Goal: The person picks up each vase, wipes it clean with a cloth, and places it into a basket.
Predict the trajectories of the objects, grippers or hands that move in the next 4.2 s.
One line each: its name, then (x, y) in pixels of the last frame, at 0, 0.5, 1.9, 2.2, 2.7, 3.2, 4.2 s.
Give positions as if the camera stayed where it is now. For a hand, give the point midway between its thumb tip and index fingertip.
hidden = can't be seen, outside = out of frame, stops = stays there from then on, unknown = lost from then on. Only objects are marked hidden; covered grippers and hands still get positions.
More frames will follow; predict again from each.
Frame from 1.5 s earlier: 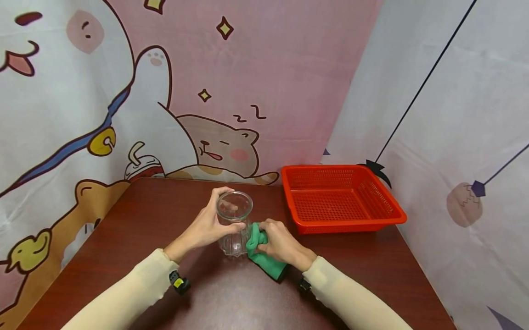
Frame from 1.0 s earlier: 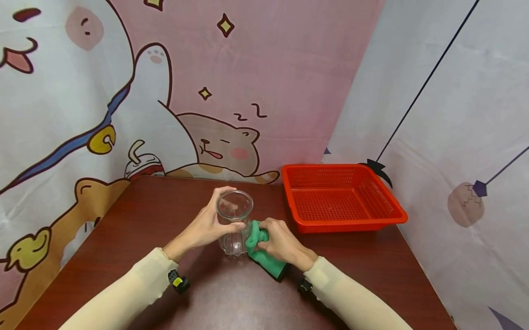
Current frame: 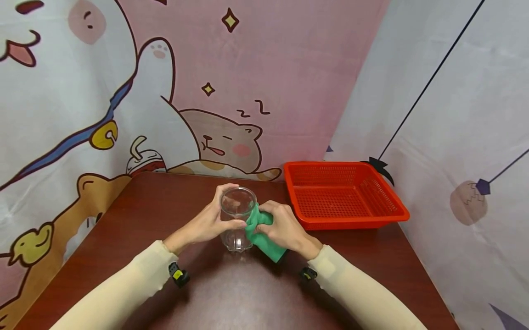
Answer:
green cloth: (264, 237) (263, 228) (263, 226) (263, 228) (262, 232) (263, 238) (268, 251)
right hand: (259, 221) (260, 211) (260, 210) (259, 212) (259, 218) (259, 225) (263, 238)

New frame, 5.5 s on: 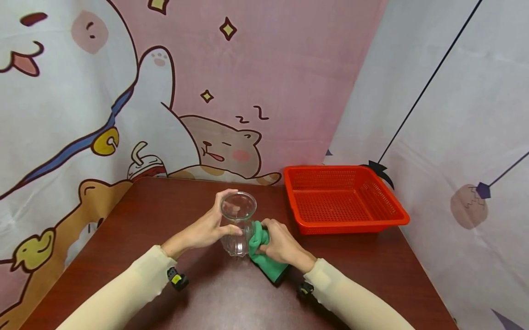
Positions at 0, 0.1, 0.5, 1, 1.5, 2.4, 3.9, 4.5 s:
green cloth: (267, 257) (267, 257) (267, 255) (265, 249) (262, 242) (265, 232) (262, 243) (266, 252)
right hand: (263, 239) (263, 239) (262, 238) (260, 233) (259, 223) (263, 211) (258, 227) (260, 235)

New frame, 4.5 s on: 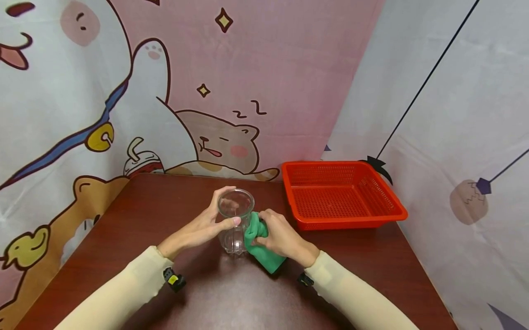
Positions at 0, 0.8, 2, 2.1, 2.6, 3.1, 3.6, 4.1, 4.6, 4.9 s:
green cloth: (264, 248) (265, 254) (264, 254) (263, 252) (261, 244) (259, 235) (267, 227) (272, 228) (283, 228) (287, 230)
right hand: (258, 232) (261, 239) (259, 236) (259, 235) (257, 226) (255, 216) (264, 208) (268, 208) (281, 207) (285, 208)

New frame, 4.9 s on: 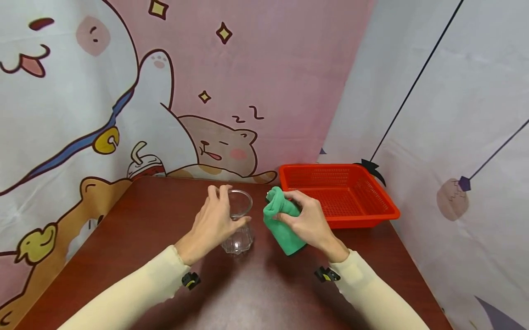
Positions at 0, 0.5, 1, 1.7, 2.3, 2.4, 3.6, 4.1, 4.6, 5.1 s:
green cloth: (283, 225) (283, 226) (276, 228) (263, 232) (258, 234) (258, 236) (261, 248) (263, 255) stops
right hand: (281, 205) (281, 207) (273, 209) (260, 211) (257, 220) (255, 221) (256, 235) (260, 245) stops

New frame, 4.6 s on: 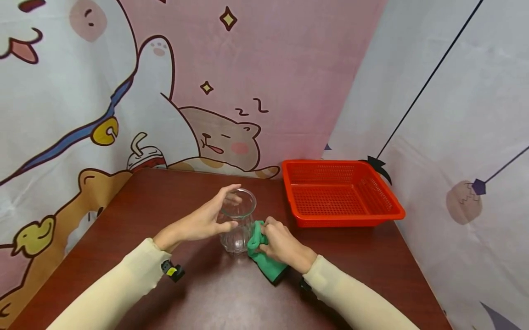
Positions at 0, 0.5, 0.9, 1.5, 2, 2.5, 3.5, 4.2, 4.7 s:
green cloth: (265, 255) (266, 256) (266, 255) (265, 254) (266, 254) (265, 254) (264, 250) (261, 244) (260, 238)
right hand: (264, 247) (263, 244) (263, 242) (262, 240) (262, 240) (261, 239) (259, 234) (258, 224) (257, 220)

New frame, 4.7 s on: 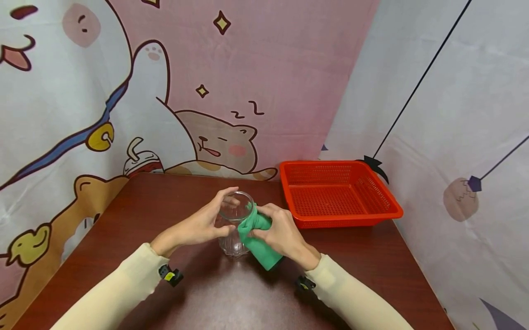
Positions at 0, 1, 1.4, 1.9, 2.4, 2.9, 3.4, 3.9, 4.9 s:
green cloth: (259, 240) (261, 235) (260, 235) (260, 237) (259, 241) (259, 244) (262, 248) (264, 252) (267, 257)
right hand: (255, 222) (260, 214) (259, 215) (256, 219) (254, 224) (254, 227) (256, 233) (258, 240) (260, 246)

